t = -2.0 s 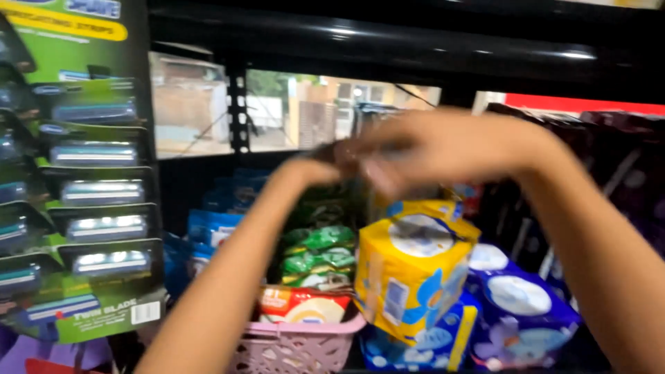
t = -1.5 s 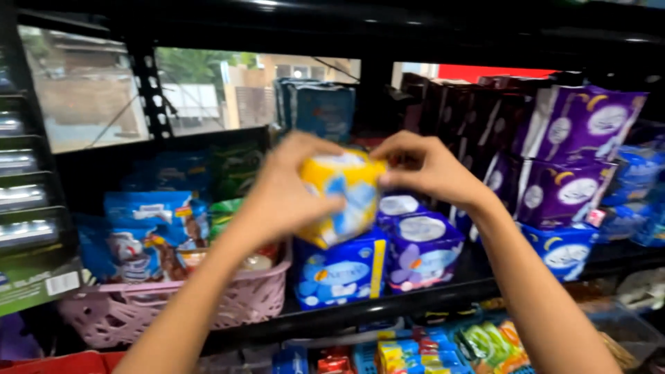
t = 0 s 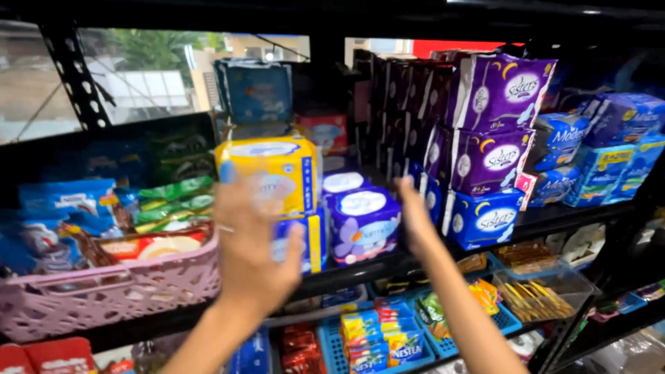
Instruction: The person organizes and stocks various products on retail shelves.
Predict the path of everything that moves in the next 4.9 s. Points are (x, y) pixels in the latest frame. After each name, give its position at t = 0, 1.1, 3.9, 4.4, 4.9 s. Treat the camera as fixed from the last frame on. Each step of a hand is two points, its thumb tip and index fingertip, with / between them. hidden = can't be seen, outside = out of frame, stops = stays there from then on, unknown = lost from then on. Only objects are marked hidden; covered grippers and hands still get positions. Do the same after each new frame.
left hand: (294, 226)/(280, 184) (445, 150)/(405, 126) unknown
right hand: (407, 179)/(389, 181) (494, 157)/(495, 128) unknown

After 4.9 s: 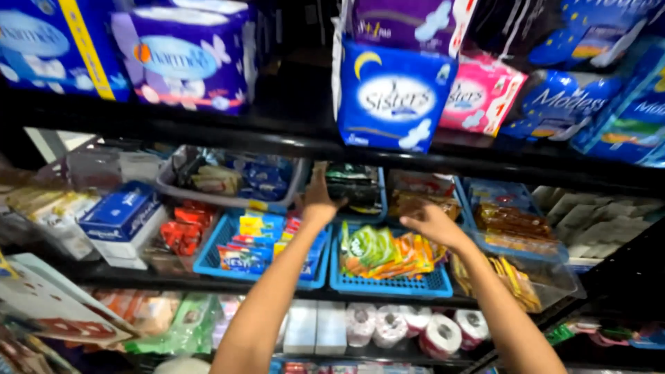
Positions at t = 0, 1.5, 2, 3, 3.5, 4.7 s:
bunch of dark green coffee sachets: (353, 185) (356, 201) (388, 269) (420, 327) (428, 344) outside
left hand: (345, 201)/(322, 161) (318, 166)/(315, 161) (358, 231)/(350, 226) (355, 303)/(369, 285) (384, 321)/(342, 296) (372, 317)/(365, 288)
right hand: (401, 221)/(400, 210) (408, 190)/(415, 178) (427, 243)/(430, 237) (424, 288)/(419, 284) (427, 315)/(438, 307) (413, 359)/(418, 330)

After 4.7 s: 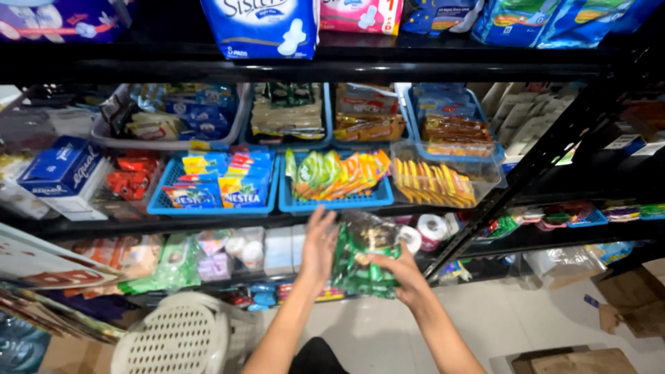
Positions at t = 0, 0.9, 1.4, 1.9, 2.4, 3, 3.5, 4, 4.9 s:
bunch of dark green coffee sachets: (366, 255) (355, 226) (343, 230) (325, 233) (292, 253) (147, 287) (103, 248) (164, 223) (279, 217)
clear plastic tub: (447, 177) (447, 177) (447, 177) (455, 173) (355, 179) (183, 199) (234, 143) (231, 138) (456, 188)
bunch of yellow and brown sachets: (434, 182) (434, 182) (434, 182) (448, 180) (349, 184) (170, 221) (228, 155) (222, 149) (234, 148)
left hand: (327, 227)/(323, 206) (345, 223)/(312, 213) (326, 221)/(312, 221) (305, 231)/(295, 232) (281, 250)/(300, 243) (181, 260)/(195, 233) (144, 235)/(174, 207) (180, 221)/(200, 206) (256, 218)/(272, 217)
right hand: (367, 256)/(373, 234) (358, 242)/(364, 222) (420, 224)/(423, 205) (478, 185)/(484, 186) (400, 197)/(410, 188) (243, 174)/(245, 158) (273, 117)/(277, 120) (279, 103)/(271, 106) (489, 184)/(484, 177)

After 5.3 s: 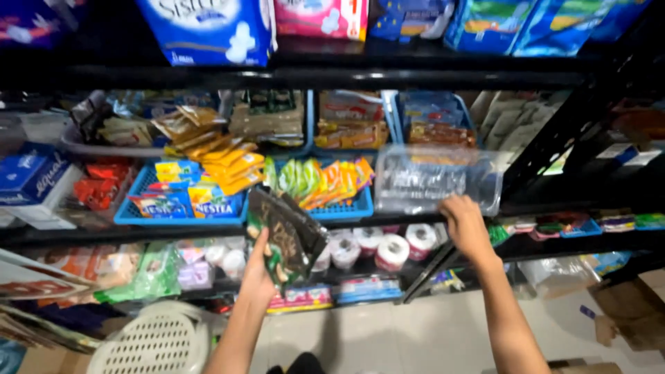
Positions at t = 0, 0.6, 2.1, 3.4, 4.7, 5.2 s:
bunch of dark green coffee sachets: (285, 235) (290, 250) (160, 163) stops
clear plastic tub: (436, 182) (436, 191) (439, 196) stops
bunch of green Tang sachets: (298, 178) (298, 178) (298, 178) (324, 167) (426, 182) (407, 168)
left hand: (267, 230)/(282, 229) (272, 241)/(287, 238) (168, 161)/(111, 149) (303, 186)/(291, 168) (424, 221)/(419, 202) (401, 210)/(412, 190)
right hand: (447, 211)/(443, 206) (448, 209)/(438, 195) (340, 208)/(341, 200) (345, 178)/(344, 169) (420, 186)/(429, 178) (402, 181)/(395, 184)

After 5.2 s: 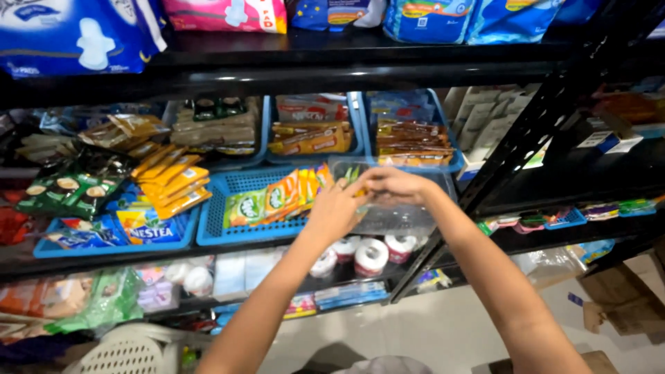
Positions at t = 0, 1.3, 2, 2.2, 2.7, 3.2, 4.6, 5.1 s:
bunch of green Tang sachets: (351, 177) (343, 176) (338, 191) stops
small bunch of green Tang sachets: (245, 209) (245, 209) (245, 209) (245, 209) (291, 189) (371, 175) (352, 191) (352, 191)
bunch of orange Tang sachets: (279, 199) (279, 199) (279, 199) (279, 199) (279, 199) (279, 199) (258, 214) (404, 175)
left hand: (361, 217)/(370, 196) (365, 214)/(366, 197) (365, 216)/(360, 201) (368, 226)/(361, 200) (375, 206)/(374, 198) (383, 215)/(382, 205) (378, 215)/(370, 211) (384, 236)/(372, 210)
right hand: (366, 185)/(360, 189) (376, 191)/(379, 193) (262, 201)/(261, 196) (265, 193)/(264, 192) (297, 160)/(288, 144) (380, 145)/(384, 141) (277, 202)/(272, 179) (414, 160)/(407, 148)

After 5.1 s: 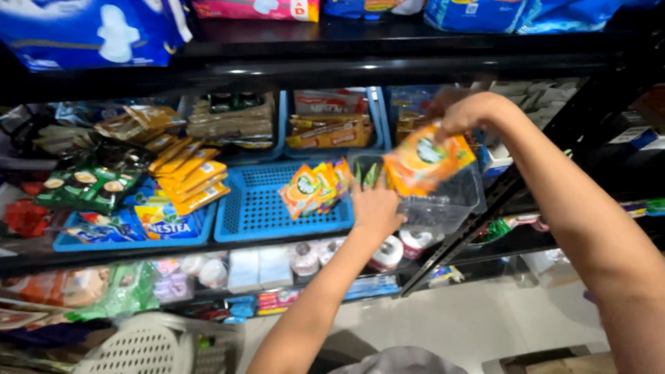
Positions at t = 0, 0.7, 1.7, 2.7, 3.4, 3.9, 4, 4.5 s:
clear plastic tub: (421, 192) (421, 192) (421, 192) (421, 192) (421, 192) (435, 195) (432, 196) (427, 195)
bunch of orange Tang sachets: (428, 159) (392, 170) (403, 186) (409, 188) (403, 181) (412, 204) stops
bunch of orange and yellow Tang sachets: (315, 188) (315, 188) (317, 193) (304, 194) (444, 188) (456, 201) stops
left hand: (404, 222)/(392, 196) (409, 218)/(415, 194) (411, 215)/(410, 197) (416, 217)/(413, 201) (416, 220)/(415, 202) (377, 217)/(365, 179) (377, 218)/(362, 182) (368, 217)/(361, 195)
right hand: (436, 144)/(428, 132) (392, 157)/(404, 149) (304, 198)/(299, 149) (299, 193)/(309, 168) (447, 186)/(456, 157) (393, 182)/(375, 173) (386, 183)/(360, 170) (403, 191)/(383, 191)

